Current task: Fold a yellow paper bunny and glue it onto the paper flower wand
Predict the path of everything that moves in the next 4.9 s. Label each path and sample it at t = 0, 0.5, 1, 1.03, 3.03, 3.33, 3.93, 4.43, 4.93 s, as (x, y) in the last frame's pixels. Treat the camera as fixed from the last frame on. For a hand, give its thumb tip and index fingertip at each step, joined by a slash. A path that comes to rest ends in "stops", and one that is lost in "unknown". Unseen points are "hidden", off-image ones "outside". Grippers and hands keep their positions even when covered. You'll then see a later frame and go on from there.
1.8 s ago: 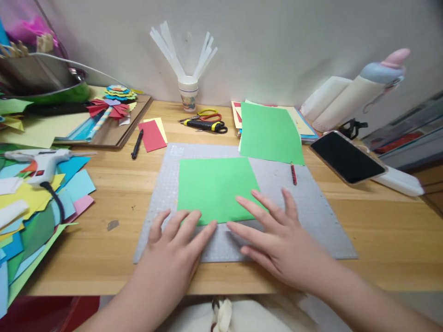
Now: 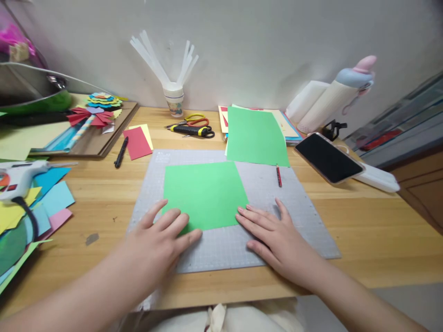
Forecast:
green paper sheet: (205, 195) (203, 197) (203, 198) (203, 198) (224, 235) (218, 217) stops
left hand: (183, 242)/(199, 237) (136, 252)/(164, 246) (162, 210)/(168, 202) (169, 206)/(171, 195) unknown
right hand: (248, 240)/(234, 219) (247, 240)/(234, 219) (248, 241)/(234, 219) (249, 241)/(234, 219) (211, 169)/(217, 175) (235, 171)/(235, 171) (253, 164)/(251, 164) (254, 169)/(253, 166) (256, 171)/(254, 168)

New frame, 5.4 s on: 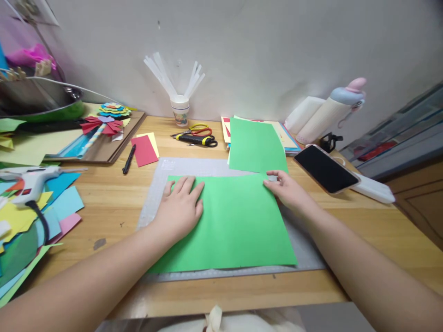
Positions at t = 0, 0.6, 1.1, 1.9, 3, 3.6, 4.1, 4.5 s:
green paper sheet: (226, 220) (227, 216) (225, 218) (226, 218) hidden (260, 222) (266, 221) (274, 213)
narrow green paper strip: hidden hidden hidden hidden (184, 216) (181, 216) (193, 170) (193, 170)
left hand: (201, 198)/(203, 184) (204, 195)/(201, 178) (201, 194)/(201, 179) (201, 193)/(199, 177) (201, 221)/(200, 199) (189, 177)/(185, 171) (171, 161)/(166, 158) (185, 176)/(180, 159)
right hand: (263, 179)/(264, 174) (265, 182)/(267, 174) (260, 182)/(261, 173) (269, 193)/(271, 183) unknown

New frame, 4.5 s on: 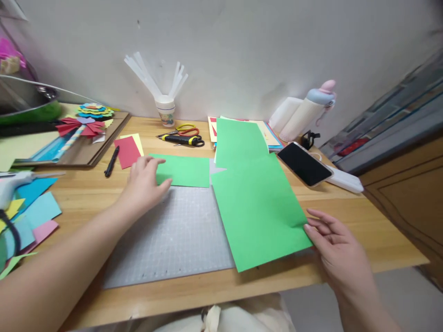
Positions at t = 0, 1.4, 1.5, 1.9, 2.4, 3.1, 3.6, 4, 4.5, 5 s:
green paper sheet: (258, 208) (181, 260) (183, 245) (181, 209) (178, 206) (177, 204) (184, 201) (177, 181) (202, 219) (214, 216)
left hand: (171, 177)/(165, 160) (131, 272)/(157, 256) unknown
right hand: (305, 221)/(305, 212) (240, 254)/(222, 238) (234, 248)/(221, 233) (219, 207)/(218, 212) (218, 203)/(223, 208) (229, 192)/(230, 194) (231, 182)/(230, 181) (242, 180)/(239, 170) (224, 215)/(219, 201) (231, 194)/(224, 181)

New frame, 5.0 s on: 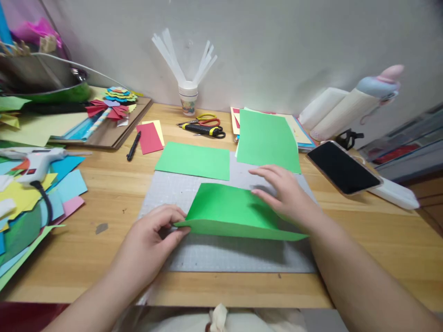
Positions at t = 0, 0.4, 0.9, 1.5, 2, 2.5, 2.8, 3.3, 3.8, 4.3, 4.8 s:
green paper sheet: (235, 212) (219, 224) (220, 213) (220, 202) (219, 197) stops
left hand: (186, 228)/(186, 232) (172, 254)/(183, 257) (183, 243)/(188, 245) (186, 209)/(178, 216) (187, 202)/(180, 205) (187, 202)/(182, 203) (187, 202)/(181, 203) (183, 200)/(180, 202) (177, 195)/(182, 193) (177, 195)/(182, 193) (182, 200)/(182, 192)
right hand: (256, 191)/(248, 176) (273, 274)/(255, 248) (271, 238)/(257, 236) (253, 208)/(259, 218) (216, 228)/(202, 212) (189, 250)/(179, 225) stops

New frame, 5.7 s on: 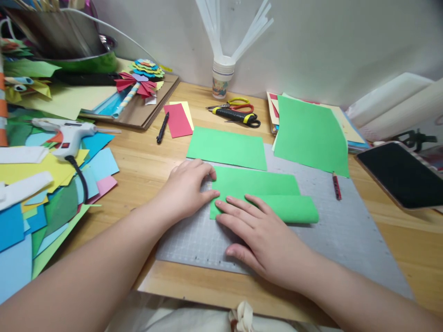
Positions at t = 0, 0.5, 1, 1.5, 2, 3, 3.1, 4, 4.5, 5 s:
left hand: (217, 192)/(214, 181) (217, 192)/(214, 181) (217, 190)/(213, 180) (217, 189)/(213, 179) (219, 188)/(215, 180) (246, 227)/(251, 229) (246, 226)/(252, 229) (252, 229)/(276, 229) (217, 223)/(245, 226) (178, 223)/(212, 226)
right hand: (224, 248)/(215, 222) (220, 246)/(210, 223) (248, 248)/(243, 223) (313, 253)/(299, 227) (326, 239)/(313, 221) (282, 240)/(268, 229) (290, 240)/(277, 230) (314, 237)/(293, 224) (310, 235)/(294, 224) (310, 236)/(292, 224)

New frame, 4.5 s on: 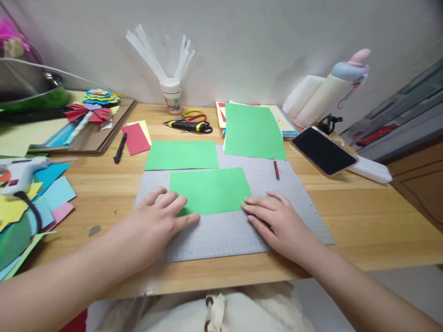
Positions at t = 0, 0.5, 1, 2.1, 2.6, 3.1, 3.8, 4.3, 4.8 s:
green paper sheet: (209, 191) (208, 193) (209, 192) (184, 191) (208, 224) (203, 219) (199, 204) stops
left hand: (171, 224)/(198, 221) (132, 232)/(167, 227) (189, 207)/(187, 190) (191, 201)/(192, 192) (148, 237)/(168, 222) (155, 249)/(173, 238) (181, 229)/(184, 212) (212, 257)/(212, 224) (211, 255)/(211, 221)
right hand: (252, 216)/(241, 209) (252, 216)/(240, 210) (250, 214)/(240, 209) (225, 229)/(202, 210) (251, 238)/(224, 235) (260, 228)/(238, 225) (239, 208)/(251, 220) (242, 209)/(243, 195) (217, 251)/(211, 229)

